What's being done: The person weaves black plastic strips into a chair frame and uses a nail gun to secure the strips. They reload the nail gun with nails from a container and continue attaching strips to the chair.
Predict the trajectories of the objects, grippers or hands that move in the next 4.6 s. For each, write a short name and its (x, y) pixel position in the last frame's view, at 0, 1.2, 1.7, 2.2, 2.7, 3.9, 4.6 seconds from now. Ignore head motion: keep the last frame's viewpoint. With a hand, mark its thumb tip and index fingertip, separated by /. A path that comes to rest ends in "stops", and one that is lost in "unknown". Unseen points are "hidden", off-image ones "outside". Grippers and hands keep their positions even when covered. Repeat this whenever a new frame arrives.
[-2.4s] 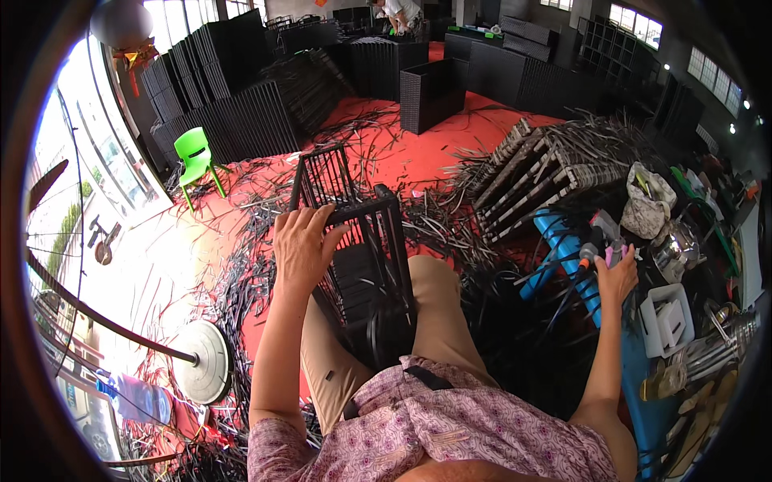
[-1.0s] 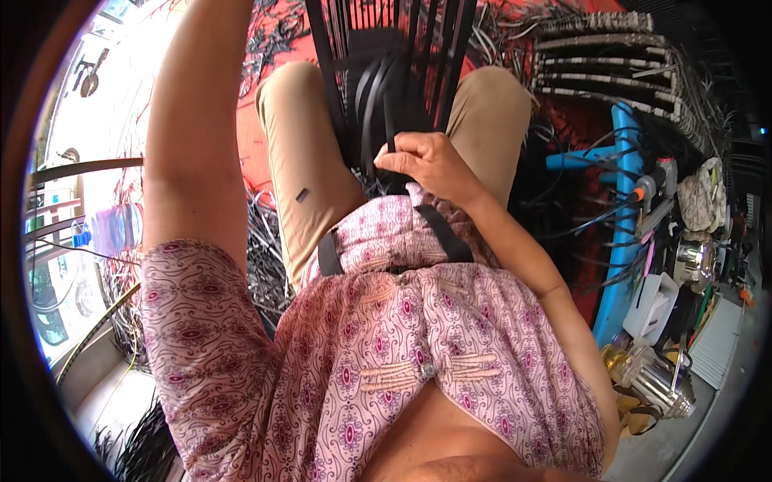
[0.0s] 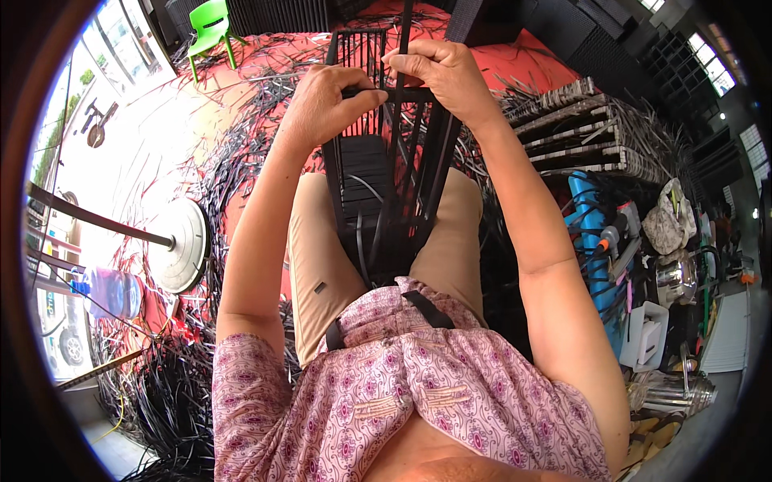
black woven chair frame: (384, 163) (389, 169) (389, 174) (386, 169) (387, 164) (385, 170) (401, 167)
black plastic strip: (402, 60) (367, 46) (393, 103) (403, 55) (399, 77) (355, 20) (420, 86)
left hand: (381, 98)/(366, 94) (388, 101)/(392, 76) (386, 107)/(398, 82) (389, 110)/(376, 95) (405, 111)/(379, 95) (405, 106)/(371, 90) (399, 106)/(391, 81)
right hand: (390, 59)/(390, 65) (378, 85)/(379, 84) (372, 90)/(376, 93) (400, 28)/(384, 33) (377, 8)/(361, 19) (355, 26)/(347, 37) (374, 50)/(366, 50)

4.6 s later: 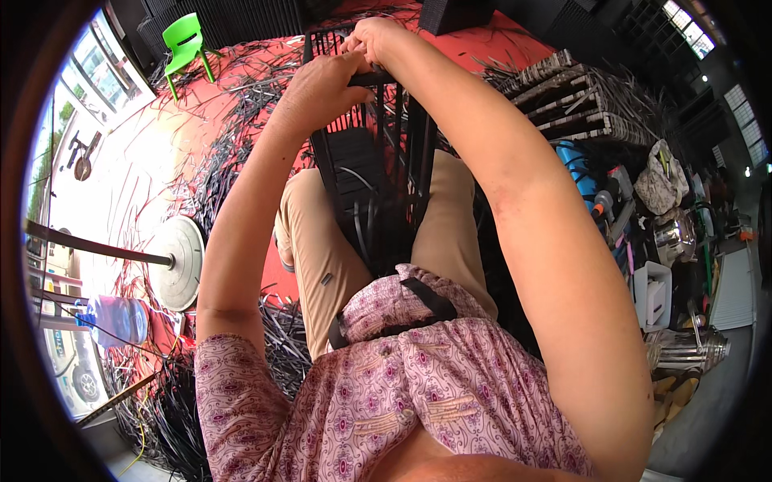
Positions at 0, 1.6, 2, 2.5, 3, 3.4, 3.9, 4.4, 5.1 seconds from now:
black woven chair frame: (372, 157) (358, 156) (350, 159) (353, 155) (352, 139) (353, 136) (360, 150) (361, 140) (373, 139)
black plastic strip: (376, 80) (380, 111) (358, 123) (363, 112) (348, 115) (340, 118) (331, 94) (319, 59) (339, 66)
left hand: (358, 100)/(346, 78) (349, 108)/(359, 83) (348, 110)/(359, 93) (349, 111)/(360, 94) (344, 115)/(355, 101) (343, 114)/(352, 102) (340, 102)/(349, 99) (311, 57)/(305, 54) (337, 66)/(337, 62)
right hand: (326, 55)/(319, 56) (398, 106)/(400, 95) (359, 149)/(366, 125) (366, 155)/(348, 133) (358, 161)/(342, 138) (352, 160)/(339, 138) (336, 92)/(338, 81) (325, 66)/(345, 71) (328, 67)/(338, 77)

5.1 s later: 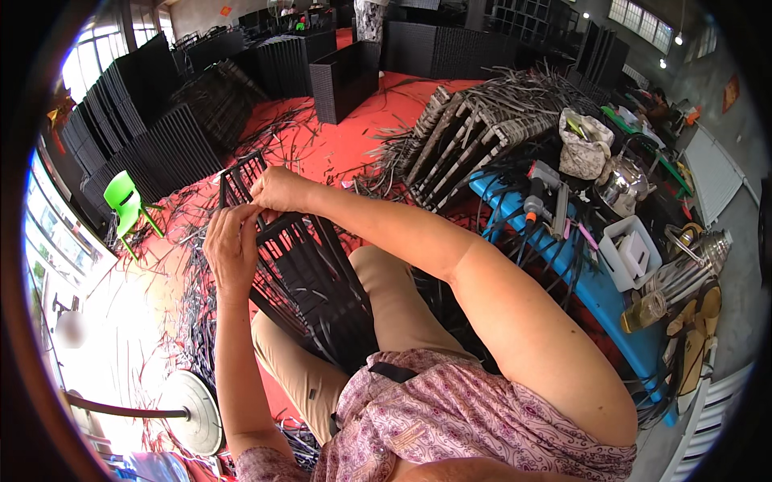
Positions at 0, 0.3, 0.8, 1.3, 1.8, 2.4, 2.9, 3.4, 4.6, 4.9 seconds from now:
black woven chair frame: (302, 265) (302, 267) (300, 267) (300, 267) (301, 283) (292, 270) (291, 284) (301, 290) (300, 285) (304, 283)
black plastic strip: (256, 207) (259, 210) (262, 213) (260, 212) (252, 194) (259, 223) (253, 217) (284, 249) (268, 218) (270, 221)
left hand: (251, 213)/(249, 209) (256, 220)/(257, 214) (259, 224)/(259, 216) (260, 226)/(260, 218) (243, 209)/(244, 199) (270, 239)/(259, 226) (268, 242)/(257, 226) (276, 231)/(272, 219) (257, 225)/(252, 209) (268, 242)/(257, 215)
right hand: (250, 207)/(261, 214) (253, 207)/(261, 215) (253, 208)/(264, 213) (251, 213)/(266, 213) (254, 209)/(256, 210) (257, 230)/(257, 226) (244, 192)/(243, 168) (295, 256)/(279, 252) (259, 224)/(258, 224) (257, 223)/(260, 225)

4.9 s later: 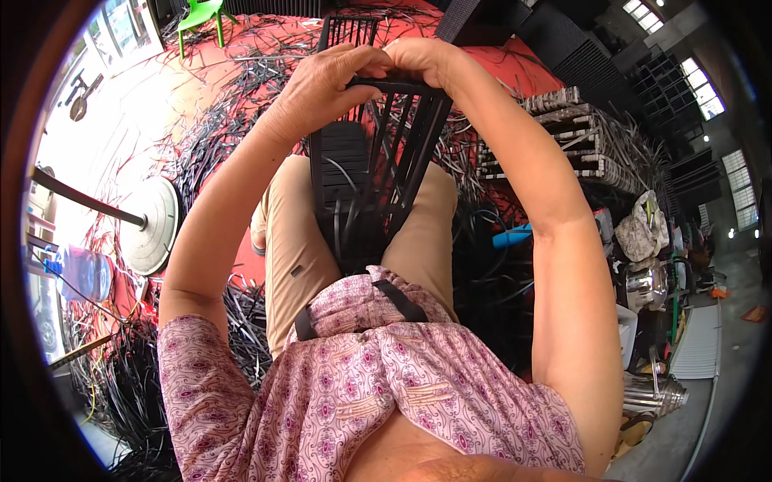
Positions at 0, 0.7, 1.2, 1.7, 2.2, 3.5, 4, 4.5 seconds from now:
black woven chair frame: (374, 157) (365, 155) (358, 159) (357, 158) (361, 159) stops
black plastic strip: (386, 77) (386, 79) (364, 102) (364, 98) (365, 93) (374, 88) stops
left hand: (375, 94)/(385, 61) (371, 94)/(372, 76) (400, 59)/(380, 80) (406, 50)/(379, 85) (395, 51)/(387, 74) (365, 86)/(362, 78) stops
right hand: (364, 71)/(366, 74) (402, 39)/(402, 38) (366, 112)/(390, 75) (362, 100)/(384, 77) (361, 97)/(382, 75) (367, 95)/(380, 75) stops

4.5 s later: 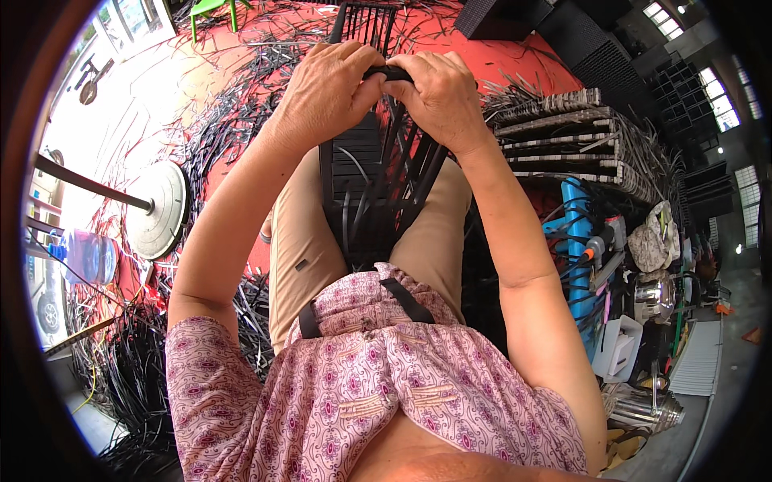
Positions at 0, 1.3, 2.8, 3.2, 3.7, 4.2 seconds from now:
black woven chair frame: (376, 154) (372, 126) (376, 152) (366, 159) stops
gray pneumatic nail gun: (610, 239) (610, 239) (467, 179) (432, 150) (427, 145) (429, 144)
left hand: (380, 78)/(376, 64) (354, 74)/(355, 65) (380, 72)/(377, 61) stops
right hand: (384, 85)/(398, 65) (589, 194)/(616, 193) (492, 204)/(494, 150) (472, 188)/(455, 128) (471, 183)/(451, 123) (476, 172)/(458, 126)

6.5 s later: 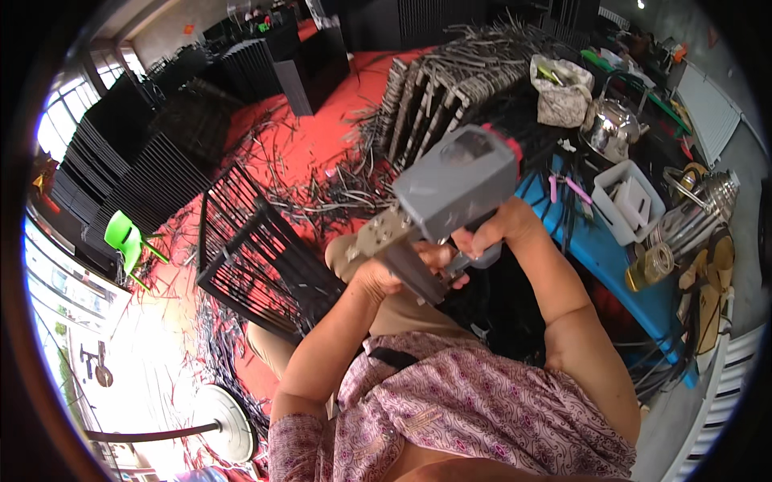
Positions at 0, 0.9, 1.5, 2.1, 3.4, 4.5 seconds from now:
gray pneumatic nail gun: (446, 205) (420, 169) (422, 201) (417, 260) (417, 265) hidden
left hand: (443, 250)/(458, 249) (444, 203)/(443, 206) (388, 192)/(426, 199) (396, 228)/(409, 236) (396, 237)/(410, 247) unknown
right hand: (473, 244)/(460, 233) (417, 173)/(418, 158) (433, 199)/(433, 179) (600, 199)/(600, 194) (598, 206)/(606, 203) (621, 191)/(624, 197)

